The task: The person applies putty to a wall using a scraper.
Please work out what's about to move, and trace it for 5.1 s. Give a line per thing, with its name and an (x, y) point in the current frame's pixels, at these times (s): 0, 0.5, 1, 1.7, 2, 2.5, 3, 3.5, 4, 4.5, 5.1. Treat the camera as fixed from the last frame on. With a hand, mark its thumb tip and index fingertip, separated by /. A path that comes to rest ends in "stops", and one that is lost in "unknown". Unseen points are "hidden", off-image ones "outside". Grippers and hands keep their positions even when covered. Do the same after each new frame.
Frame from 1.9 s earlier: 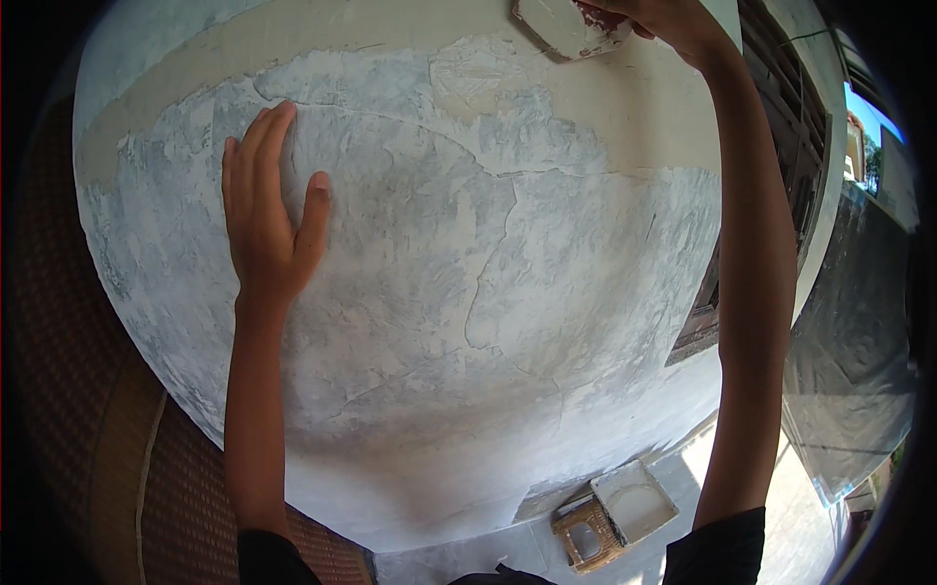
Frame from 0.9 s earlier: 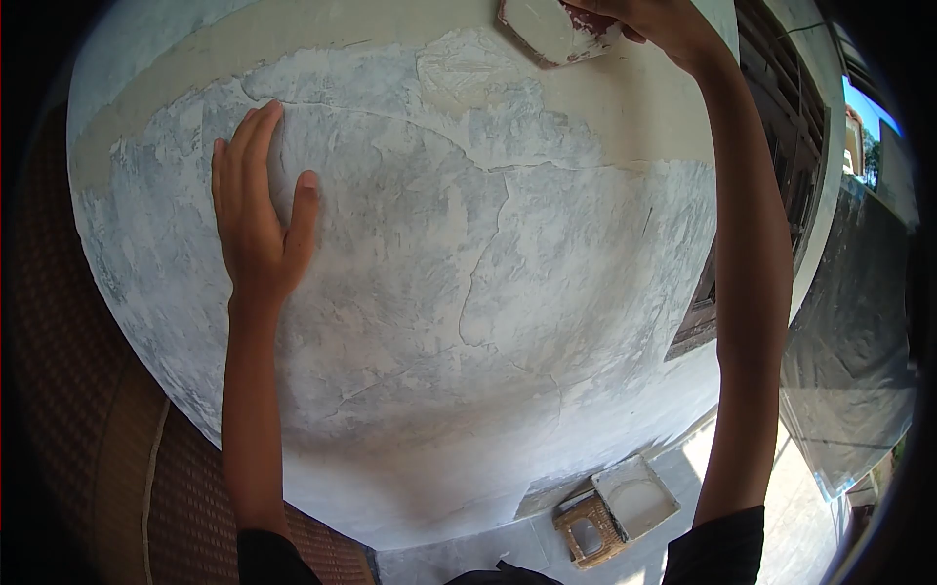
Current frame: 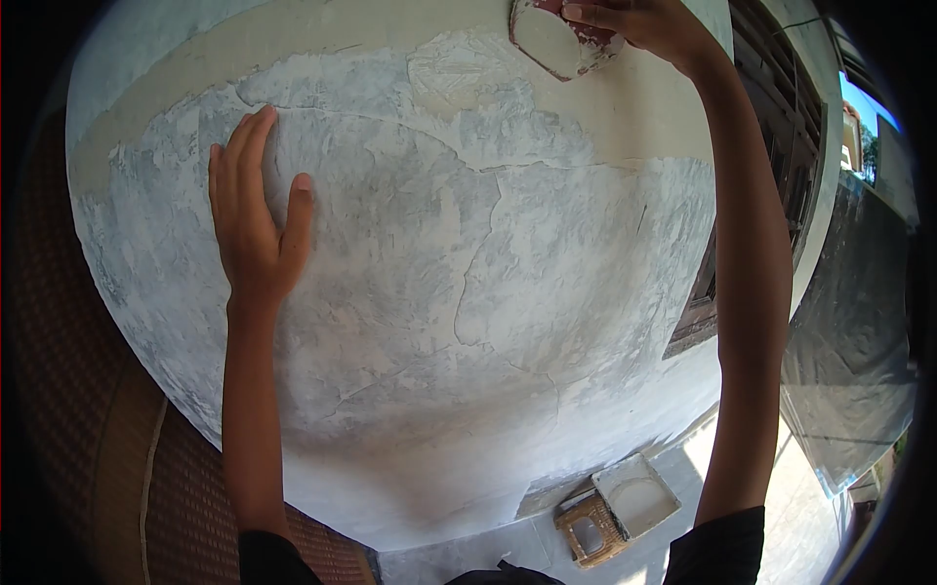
red putty scraper: (567, 32) (565, 35) (578, 25) (579, 23) (577, 25) (578, 27) (572, 30) (571, 36) (572, 32) (583, 40) (583, 42)
right hand: (564, 7)/outside (567, 6)/outside (566, 2)/outside outside (567, 1)/outside (567, 1)/outside (567, 7)/outside (567, 11)/outside (569, 11)/(572, 3) (578, 14)/(578, 9) (578, 15)/(582, 14)

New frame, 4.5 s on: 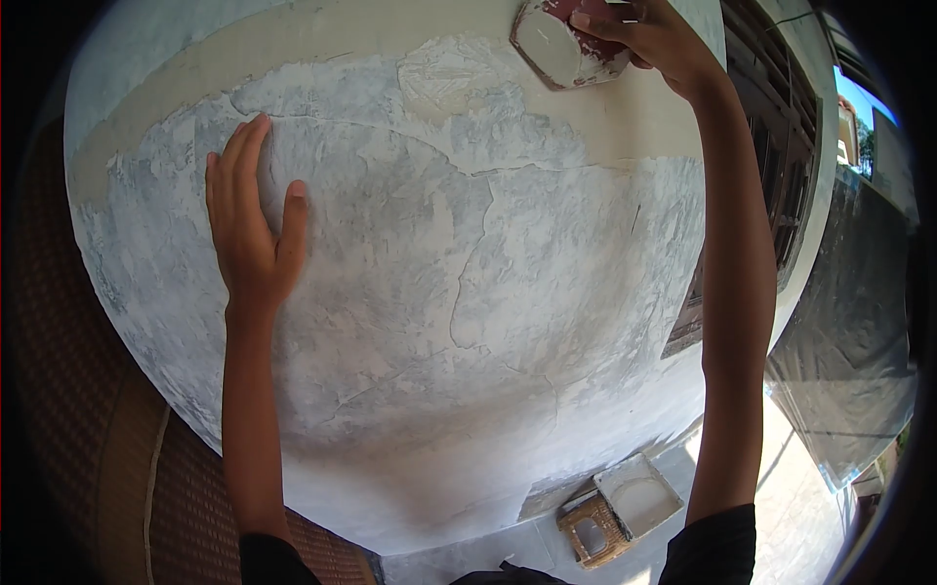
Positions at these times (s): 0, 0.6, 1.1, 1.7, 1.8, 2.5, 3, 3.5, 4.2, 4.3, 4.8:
red putty scraper: (571, 41) (572, 43) (571, 45) (566, 33) (549, 29) (456, 71) (481, 57) (565, 55) (505, 51) (465, 55) (492, 46)
right hand: (565, 15)/(566, 10) (566, 16)/(571, 15) (569, 20)/(572, 16) (565, 7)/(568, 1) (551, 2)/outside (470, 45)/(482, 40) (493, 30)/(504, 28) (571, 43)/(583, 28) (520, 30)/(531, 25) (488, 30)/(504, 26) (511, 23)/(529, 19)

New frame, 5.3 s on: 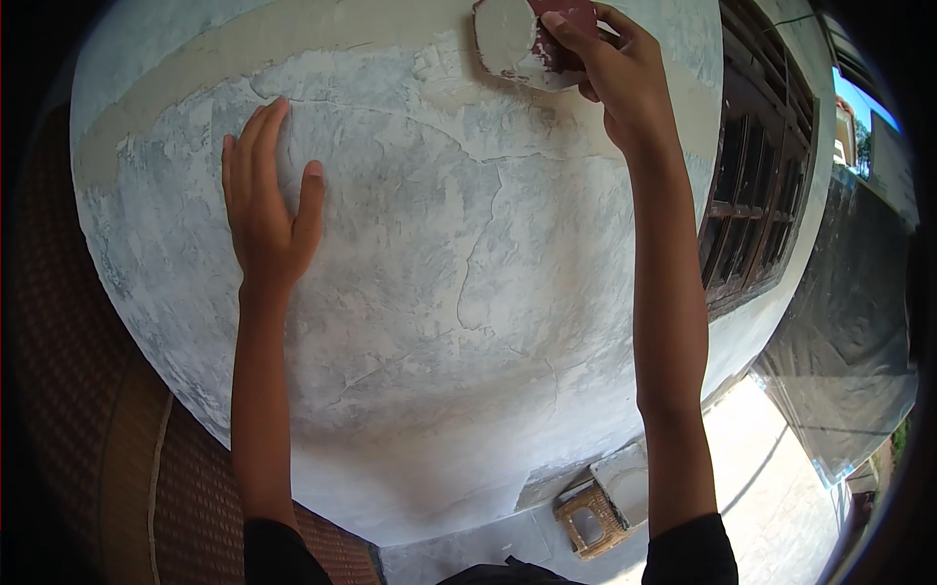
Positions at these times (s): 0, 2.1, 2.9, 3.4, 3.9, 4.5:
red putty scraper: (534, 38) hidden (495, 27) (577, 57) (593, 71) (558, 69)

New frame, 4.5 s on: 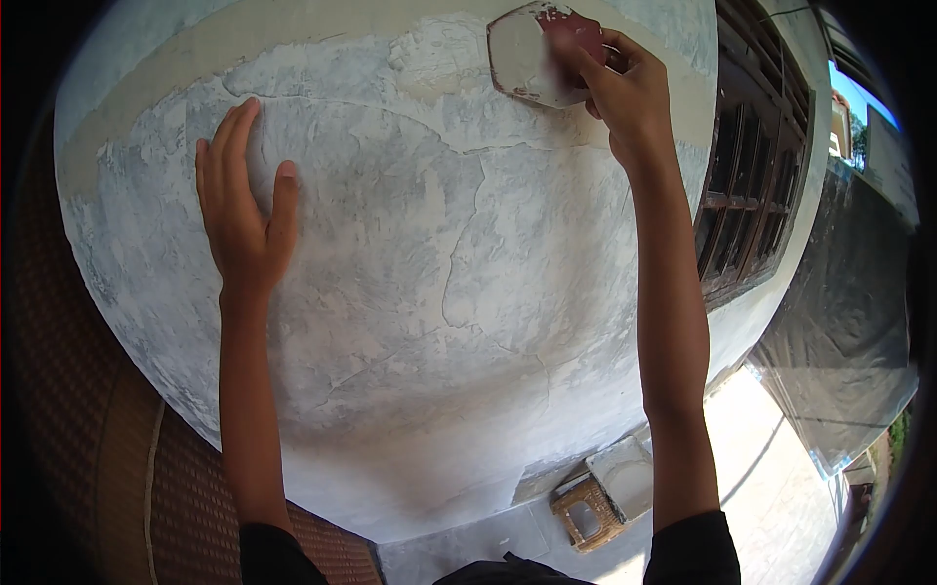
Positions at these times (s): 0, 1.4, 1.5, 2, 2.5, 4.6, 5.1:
red putty scraper: (543, 54) (557, 63) (562, 56) (576, 39) (572, 20) hidden hidden
right hand: (563, 42)/(579, 40) (568, 49)/(587, 47) (571, 46)/(588, 44) (580, 27)/(594, 22) outside unknown

